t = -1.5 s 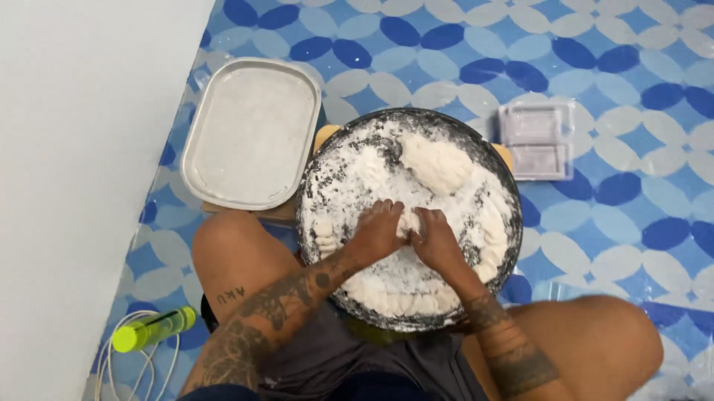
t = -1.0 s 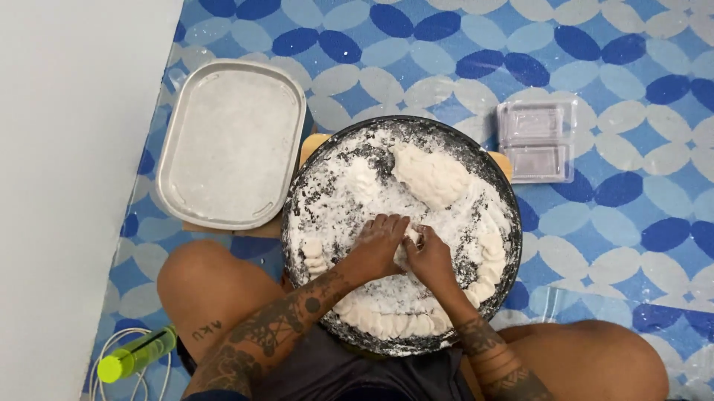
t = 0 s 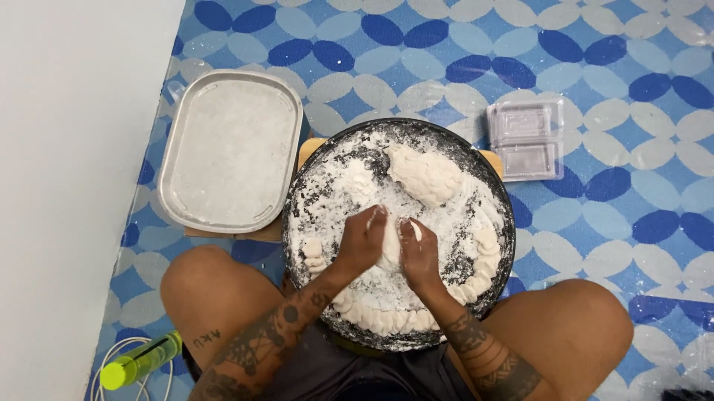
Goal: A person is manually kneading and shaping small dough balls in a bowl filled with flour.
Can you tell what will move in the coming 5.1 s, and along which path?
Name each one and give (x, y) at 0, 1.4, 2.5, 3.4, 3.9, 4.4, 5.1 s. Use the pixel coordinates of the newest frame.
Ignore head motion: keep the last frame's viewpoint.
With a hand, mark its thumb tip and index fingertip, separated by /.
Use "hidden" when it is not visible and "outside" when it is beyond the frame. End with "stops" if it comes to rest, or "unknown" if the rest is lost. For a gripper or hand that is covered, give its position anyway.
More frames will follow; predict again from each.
smooth white dough ball: (393, 238) (385, 233) (388, 233) (374, 228) (443, 216) (392, 216) (366, 230)
left hand: (381, 210)/(390, 233) (383, 222)/(385, 216) (354, 202)/(374, 228) (354, 194)/(366, 219) (357, 193)/(344, 177) (354, 191)/(378, 192) (341, 188)/(367, 209)
right hand: (411, 223)/(401, 240) (404, 230)/(392, 225) (395, 235)/(414, 203) (377, 254)/(399, 216) (429, 232)/(463, 229) (382, 252)/(407, 221) (376, 269)/(398, 215)

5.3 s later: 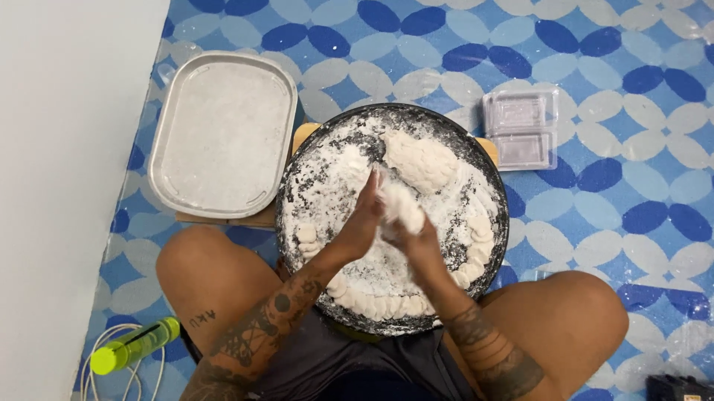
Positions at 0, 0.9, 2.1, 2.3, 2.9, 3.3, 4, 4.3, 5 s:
smooth white dough ball: (400, 205) (399, 217) (385, 212) (377, 223) (386, 217) (384, 212) (469, 192) (337, 193) (442, 187)
left hand: (383, 193)/(378, 170) (357, 185)/(371, 174) (379, 196)/(382, 182) (358, 195)/(371, 208) (383, 191)/(377, 182) (380, 187)/(379, 203) (321, 164)/(334, 168) (321, 166)/(342, 165) (338, 153)/(346, 152)
right hand: (391, 216)/(403, 203) (432, 218)/(414, 208) (389, 213)/(402, 205) (373, 231)/(380, 222) (378, 231)/(383, 210) (441, 212)/(418, 213) (490, 208)/(476, 194) (431, 207)/(422, 191) (439, 202)/(437, 201)

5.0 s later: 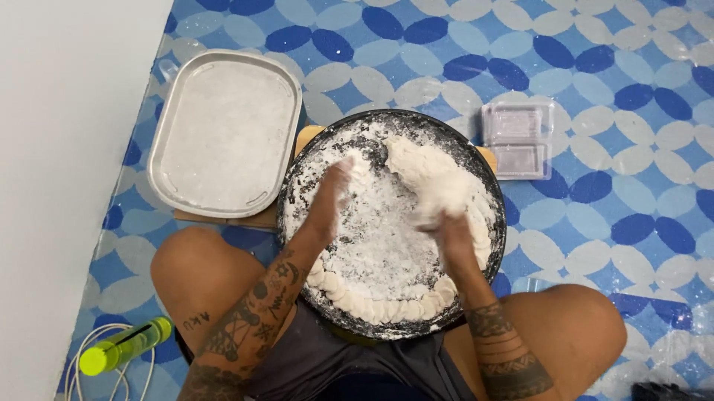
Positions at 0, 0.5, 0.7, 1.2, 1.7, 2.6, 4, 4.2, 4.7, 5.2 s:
smooth white dough ball: (444, 194) (424, 201) (445, 213) (353, 201) (446, 217) (432, 224) (395, 217) (390, 227) (391, 224) (386, 221)
left hand: (346, 157)/(352, 156) (356, 202)/(359, 175) (344, 180)/(343, 173) (344, 175)/(348, 176) (338, 166)/(344, 170) (379, 200)/(387, 192) (380, 184)/(384, 187) (388, 195)/(382, 203) (384, 196)/(379, 186) (363, 184)/(373, 219)
right hand: (441, 208)/(439, 207) (440, 208)/(434, 200) (452, 210)/(455, 211) (445, 207)/(427, 202) (448, 213)/(466, 227) (450, 197)/(428, 203) (392, 199)/(393, 216) (398, 195)/(393, 213) (405, 223)/(400, 217) (415, 219)/(410, 208)

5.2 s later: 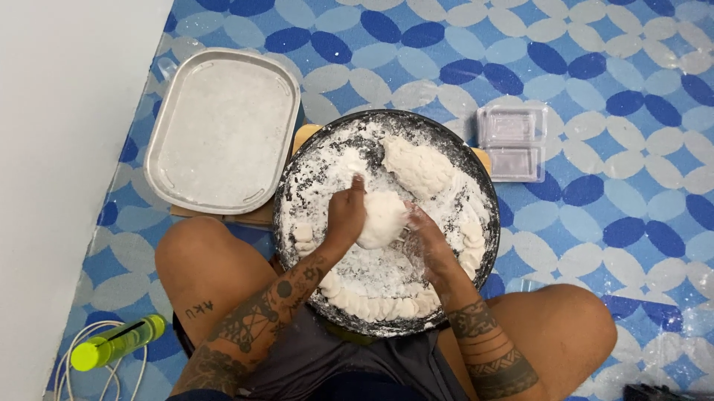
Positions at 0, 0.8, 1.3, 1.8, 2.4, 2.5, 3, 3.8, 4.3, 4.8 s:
smooth white dough ball: (382, 218) (376, 222) (385, 215) (375, 223) (388, 212) (382, 212) (380, 226) (382, 205) (382, 231) (405, 204)
left hand: (359, 181)/(368, 216) (368, 188)/(372, 202) (373, 182)/(374, 187) (348, 179)/(363, 207) (359, 185)/(379, 197) (360, 180)/(382, 199) (337, 171)/(355, 183) (327, 168)/(373, 174) (370, 192)/(380, 220) (359, 165)/(378, 181)
right hand: (410, 217)/(406, 207) (379, 237)/(379, 231) (392, 224)/(393, 216) (368, 234)/(375, 216) (396, 227)/(403, 209) (383, 233)/(388, 214) (394, 227)/(384, 214) (417, 190)/(410, 183) (371, 242)/(377, 232) (404, 214)/(411, 207)

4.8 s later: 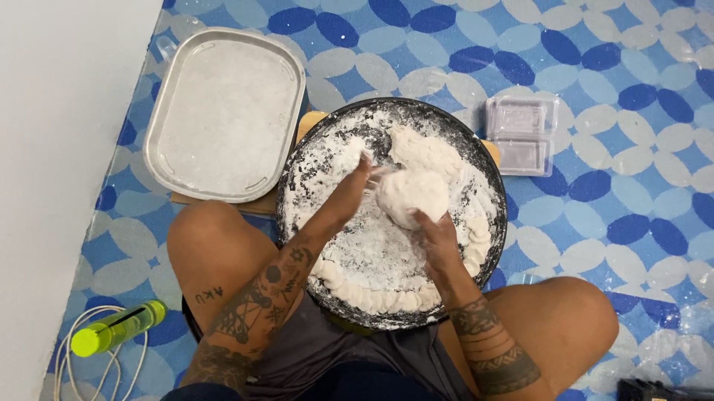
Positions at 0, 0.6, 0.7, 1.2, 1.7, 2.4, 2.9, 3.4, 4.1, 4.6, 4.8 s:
smooth white dough ball: (413, 197) (382, 218) (400, 211) (432, 210) (359, 202) (395, 220) (378, 221) (372, 214) (413, 227) (401, 219) (399, 210)
left hand: (367, 156)/(385, 173) (357, 155)/(362, 169) (355, 144)/(388, 169) (344, 156)/(362, 171) (347, 172)/(360, 184) (376, 187)/(379, 194) (373, 183)/(381, 198) (368, 177)/(370, 197) (383, 185)/(380, 214) (377, 190)/(393, 199) (380, 189)/(385, 193)
right hand: (411, 208)/(418, 201) (395, 238)/(393, 219) (423, 218)/(416, 207) (459, 214)/(447, 211) (405, 222)/(392, 208) (413, 233)/(411, 227) (377, 230)/(375, 220) (377, 222)/(378, 210) (432, 206)/(421, 199) (414, 220)/(414, 208) (417, 213)/(405, 200)

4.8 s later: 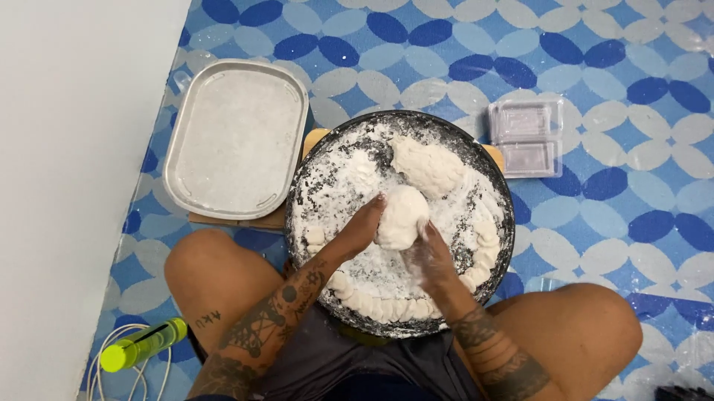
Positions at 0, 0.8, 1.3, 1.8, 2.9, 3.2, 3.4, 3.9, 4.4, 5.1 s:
smooth white dough ball: (402, 217) (404, 217) (392, 227) (499, 203) (467, 196) (365, 208) (393, 230) (385, 209) (449, 193) (343, 188)
left hand: (381, 197)/(388, 202) (363, 179)/(379, 182) (388, 198)/(383, 204) (335, 168)/(351, 176) (328, 161)/(353, 172) (355, 174)/(375, 180) (386, 197)/(390, 192) (389, 205)/(386, 190) (357, 184)/(359, 173) (316, 161)/(360, 167)
right hand: (418, 219)/(407, 207) (418, 244)/(416, 231) (410, 233)/(402, 229) (451, 212)/(486, 217) (444, 231)/(473, 212) (415, 221)/(417, 202) (419, 232)/(414, 226) (459, 201)/(445, 195) (470, 195)/(455, 185) (397, 239)/(399, 209)

